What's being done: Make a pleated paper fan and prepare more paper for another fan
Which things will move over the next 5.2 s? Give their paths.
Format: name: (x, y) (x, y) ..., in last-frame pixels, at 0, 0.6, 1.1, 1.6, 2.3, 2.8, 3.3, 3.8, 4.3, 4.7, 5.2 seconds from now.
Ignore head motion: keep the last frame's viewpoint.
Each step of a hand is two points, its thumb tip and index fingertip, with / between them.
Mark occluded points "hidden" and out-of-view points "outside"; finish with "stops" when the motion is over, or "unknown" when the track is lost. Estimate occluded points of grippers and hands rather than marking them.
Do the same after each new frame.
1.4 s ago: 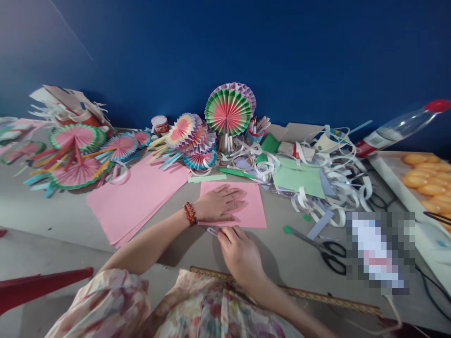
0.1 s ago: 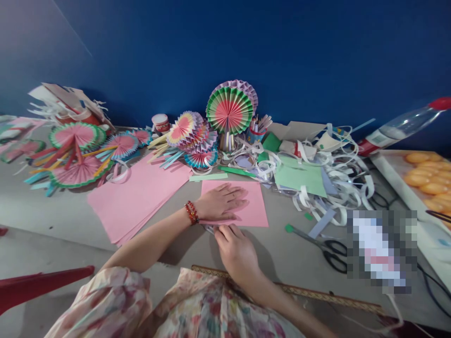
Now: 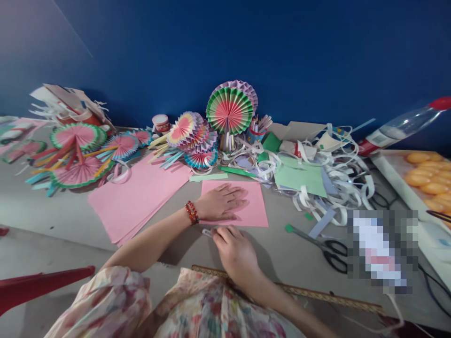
silver craft knife: (209, 234) (289, 210) (310, 221) stops
pink paper sheet: (232, 203) (231, 202) (228, 200) (229, 195) (168, 200) stops
pink paper sheet: hidden hidden hidden (242, 221) (239, 201) (251, 236) (249, 235) (250, 237) (249, 250) (247, 230) (244, 224)
right hand: (217, 241)/(212, 235) (305, 222)/(296, 210) (263, 228)/(253, 216) (263, 228)/(263, 202) (272, 226)/(264, 227) (297, 259)/(292, 264) (286, 264)/(281, 267) (277, 280)/(266, 281) (284, 277)/(267, 267) (272, 236)/(268, 237) (264, 220)/(262, 213)

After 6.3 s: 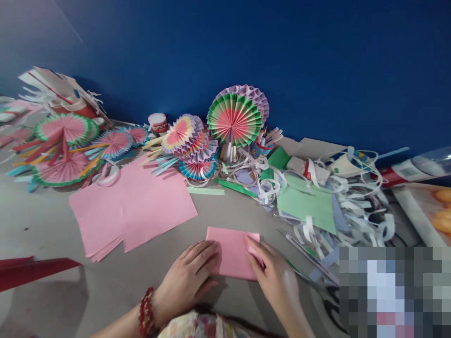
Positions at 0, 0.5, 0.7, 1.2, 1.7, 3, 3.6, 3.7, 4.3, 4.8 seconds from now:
left hand: (213, 279)/(222, 256) (214, 277)/(221, 255) (214, 277)/(221, 255) (213, 277)/(221, 255) (212, 275)/(220, 255) (212, 274)/(221, 256) (211, 269)/(222, 256) (210, 269)/(222, 257) (212, 271)/(221, 257) (213, 272)/(222, 257)

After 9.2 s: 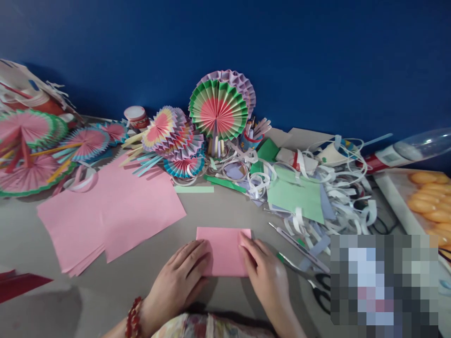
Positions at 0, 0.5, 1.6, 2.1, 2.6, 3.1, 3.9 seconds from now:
left hand: (204, 273)/(212, 257) (204, 274)/(212, 257) (217, 303)/(218, 258) (214, 295)/(218, 258) (222, 328)/(225, 276) (193, 314)/(198, 277) (189, 332)/(202, 278)
right hand: (248, 248)/(241, 236) (247, 248)/(240, 236) (236, 275)/(227, 264) (239, 289)/(227, 279) (235, 289)/(226, 279) (237, 289)/(228, 283) (266, 299)/(252, 283)

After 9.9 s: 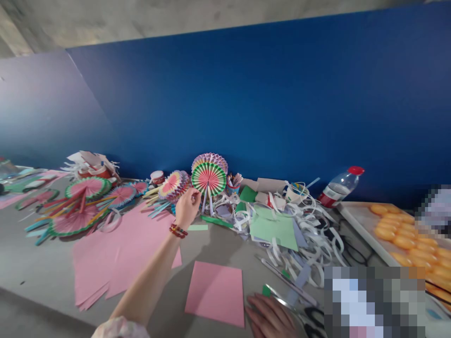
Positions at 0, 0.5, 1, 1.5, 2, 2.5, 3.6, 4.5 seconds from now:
pink paper sheet: (216, 292) (218, 291) (216, 288) (214, 288) (216, 292) (215, 299) (210, 314) (199, 302)
left hand: (200, 194)/(200, 196) (202, 332)/(216, 295) outside/(207, 303) (186, 323)/(197, 288) (186, 316)/(197, 286) (187, 315)/(197, 286) (190, 319)/(196, 287) (192, 286)/(198, 281)
right hand: (258, 321)/(245, 308) (258, 326)/(243, 305) outside/(237, 322) (231, 293)/(227, 266) (236, 287)/(231, 263) (237, 291)/(236, 281) (217, 302)/(225, 287) (219, 300)/(211, 294)

